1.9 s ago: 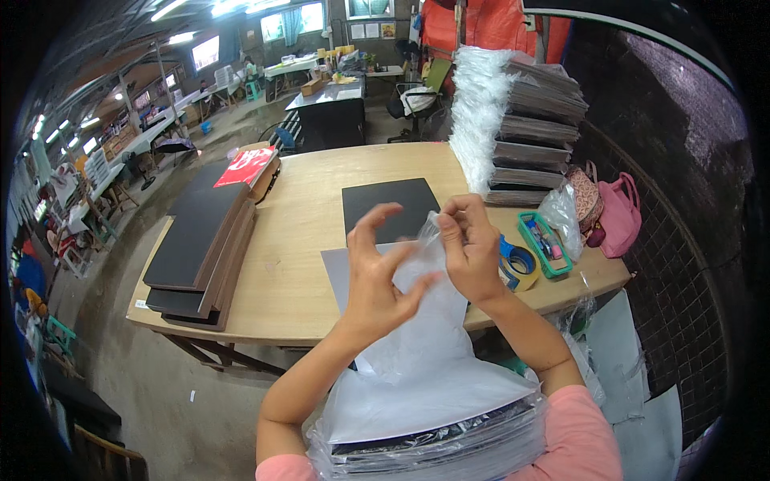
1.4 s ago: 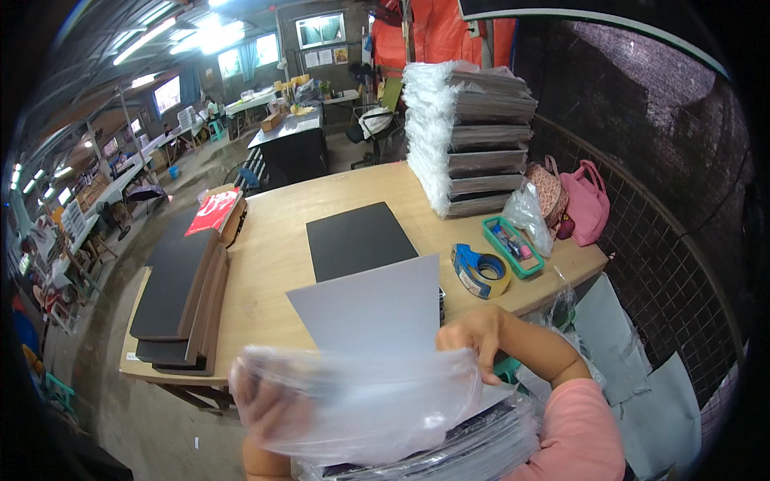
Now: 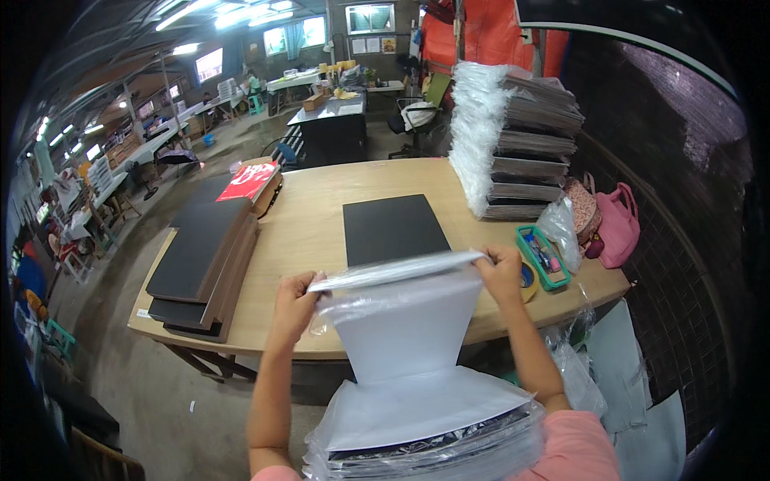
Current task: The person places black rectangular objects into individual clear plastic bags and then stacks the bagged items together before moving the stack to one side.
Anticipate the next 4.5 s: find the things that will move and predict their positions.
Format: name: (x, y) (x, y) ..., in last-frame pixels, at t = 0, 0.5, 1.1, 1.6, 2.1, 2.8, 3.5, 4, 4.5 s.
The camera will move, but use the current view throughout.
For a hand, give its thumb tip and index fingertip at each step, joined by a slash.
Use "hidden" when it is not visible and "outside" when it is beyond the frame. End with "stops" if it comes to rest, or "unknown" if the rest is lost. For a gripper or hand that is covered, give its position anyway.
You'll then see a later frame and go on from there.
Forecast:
stack of bagged black boards: (427, 439) (427, 439) (422, 431) (416, 237) (400, 184) (405, 88) (532, 65) (538, 81) (544, 82)
black board with white back: (401, 322) (430, 406) hidden hidden hidden hidden hidden hidden hidden
single clear plastic bag: (401, 310) (425, 396) hidden hidden hidden hidden hidden hidden hidden
left hand: (321, 284)/(326, 286) (351, 380)/(351, 385) outside/(330, 410) (304, 212)/(262, 156) (322, 165)/(317, 139) (359, 141)/(353, 143) (489, 39)/(485, 51) (494, 54)/(494, 66) (535, 206)/(547, 180)
right hand: (475, 258)/(477, 260) (469, 369)/(466, 367) (492, 403)/(485, 370) (513, 267)/(529, 223) (461, 186)/(466, 159) (452, 139)/(466, 127) (577, 62)/(580, 71) (580, 74)/(577, 82) (606, 368)/(606, 363)

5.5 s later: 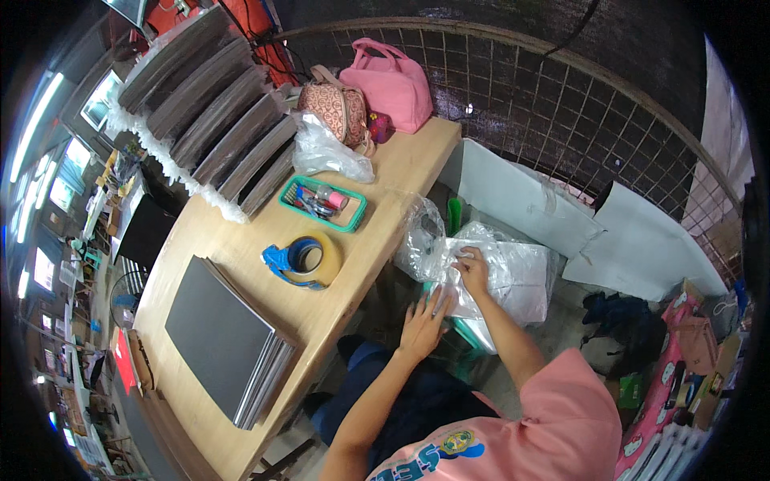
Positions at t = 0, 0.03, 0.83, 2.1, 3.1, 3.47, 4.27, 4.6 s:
bundle of clear plastic bags: (499, 283) (500, 282) (487, 283) (400, 307) (246, 339) (256, 332) (145, 308) (112, 309)
crinkled clear plastic wrapper: hidden hidden hidden hidden hidden hidden (175, 409) (216, 387)
left hand: (446, 325)/(450, 299) (453, 317)/(458, 291) (464, 342)/(462, 322) (304, 350)/(297, 331) (269, 325)/(267, 325) (213, 343)/(203, 340) (179, 393)/(167, 401) (138, 350)/(126, 335)
right hand: (455, 265)/(458, 259) (457, 265)/(459, 260) (495, 248)/(497, 247) (523, 276)/(517, 263) (325, 285)/(329, 286) (301, 305)/(305, 295) (119, 273)/(115, 272) (51, 278)/(46, 284)

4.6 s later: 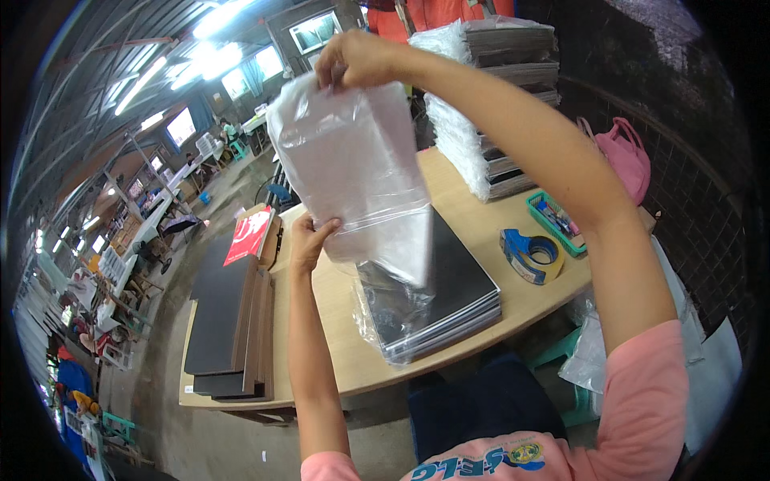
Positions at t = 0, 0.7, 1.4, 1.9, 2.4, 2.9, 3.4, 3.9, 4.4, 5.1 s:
bundle of clear plastic bags: (355, 174) (394, 225) (445, 284) (445, 284) (445, 284) (445, 284) (429, 292) (430, 296) (457, 230) (431, 292)
crinkled clear plastic wrapper: (391, 307) (255, 246) (521, 319) (596, 350) (605, 296) (611, 293) hidden hidden hidden hidden
left hand: (339, 227)/(329, 208) (243, 242)/(235, 229) (524, 248)/(502, 199) (583, 355)/(592, 338) (600, 316)/(590, 293) (606, 340)/(604, 306) (380, 327)/(350, 320) (378, 310)/(378, 310) (480, 283)/(483, 267) (484, 307)/(459, 289)
right hand: (340, 92)/(325, 90) (450, 151)/(449, 150) (503, 325)/(504, 287) (602, 357)/(599, 344) (606, 304)/(603, 298) (594, 317)/(591, 315) (605, 285)/(601, 279) (467, 320)/(464, 296) (468, 211)/(453, 218) (513, 280)/(471, 286)

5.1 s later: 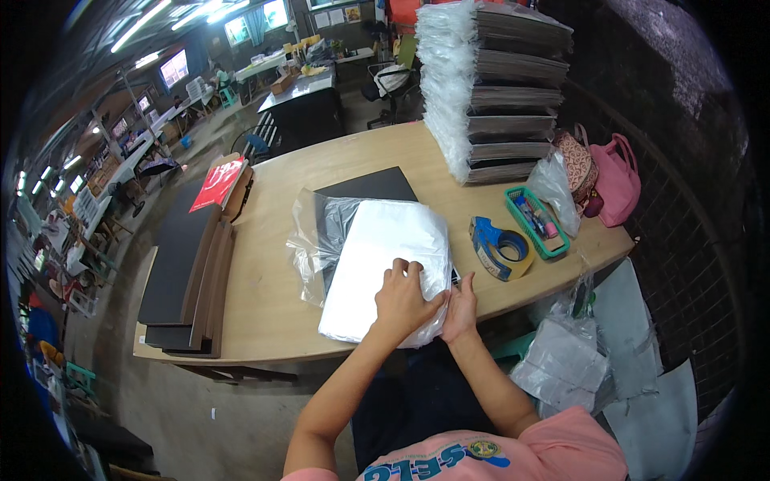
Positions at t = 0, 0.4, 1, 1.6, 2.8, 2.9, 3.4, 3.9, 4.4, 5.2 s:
bundle of clear plastic bags: (387, 267) (386, 265) (381, 277) (380, 265) (373, 267) stops
left hand: (440, 293)/(416, 270) (416, 279)/(409, 277) (382, 243)/(382, 248) (314, 230)/(319, 220) (448, 289)/(436, 281) (440, 284)/(433, 279) (425, 279)/(427, 276) (302, 254)/(310, 245) (323, 277)/(314, 257) (311, 278)/(300, 262)
right hand: (475, 270)/(430, 268) (429, 276)/(422, 266) (431, 268)/(421, 261) (446, 282)/(438, 259) (480, 252)/(454, 247) (470, 259)/(456, 250) (442, 276)/(446, 253) (443, 283)/(448, 251) stops

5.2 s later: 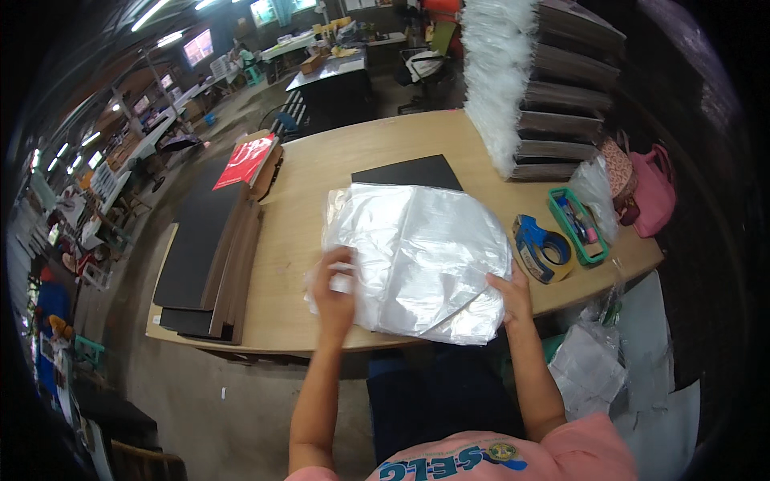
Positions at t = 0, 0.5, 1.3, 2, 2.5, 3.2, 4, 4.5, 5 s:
bundle of clear plastic bags: (415, 262) (414, 260) (398, 259) (408, 260) (414, 258) (406, 260) stops
left hand: (350, 271)/(340, 253) (411, 244)/(407, 250) (484, 273)/(467, 269) (468, 275)/(455, 271) (395, 239)/(382, 220) (320, 232)/(325, 217) (483, 288)/(458, 262) (449, 273)/(432, 258) (354, 249)/(353, 249)
right hand: (488, 276)/(496, 252) (479, 280)/(505, 242) (498, 266)/(487, 265) (494, 254)/(481, 266) (476, 279)/(477, 262) (480, 280)/(479, 263) (487, 262)/(480, 264) (488, 266)/(483, 262) (478, 279)/(481, 261)

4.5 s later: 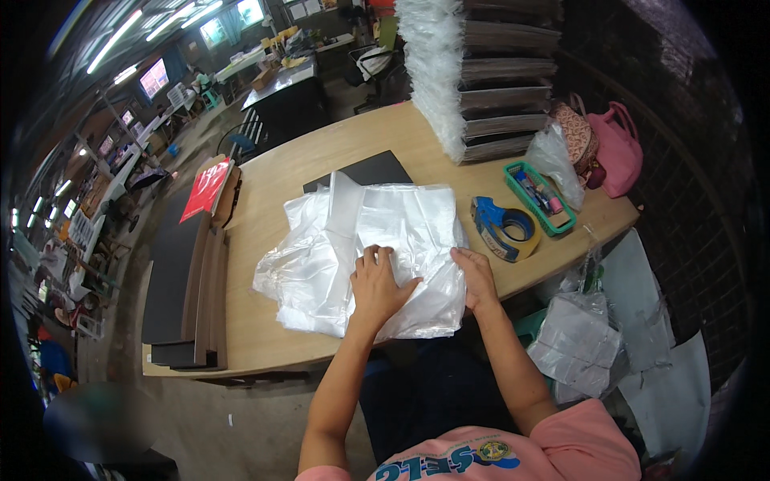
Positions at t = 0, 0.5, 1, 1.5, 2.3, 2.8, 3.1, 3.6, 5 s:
bundle of clear plastic bags: (367, 256) (367, 258) (367, 259) (373, 257) (353, 269) (354, 269) (362, 262) (377, 263) (339, 235)
left hand: (408, 268)/(388, 256) (313, 258)/(313, 258) (431, 311)/(422, 260) (332, 255)/(333, 260) (274, 325)/(248, 336) (342, 259)/(340, 249) (460, 313)/(456, 298) (362, 281)/(346, 252) (268, 322)/(306, 269)
right hand: (449, 255)/(444, 252) (441, 269)/(442, 251) (437, 260)/(442, 248) (449, 263)/(450, 247) (451, 262)/(451, 245) (449, 261)/(449, 244) (464, 245)/(460, 231) (454, 265)/(464, 231) (375, 197)/(368, 191)

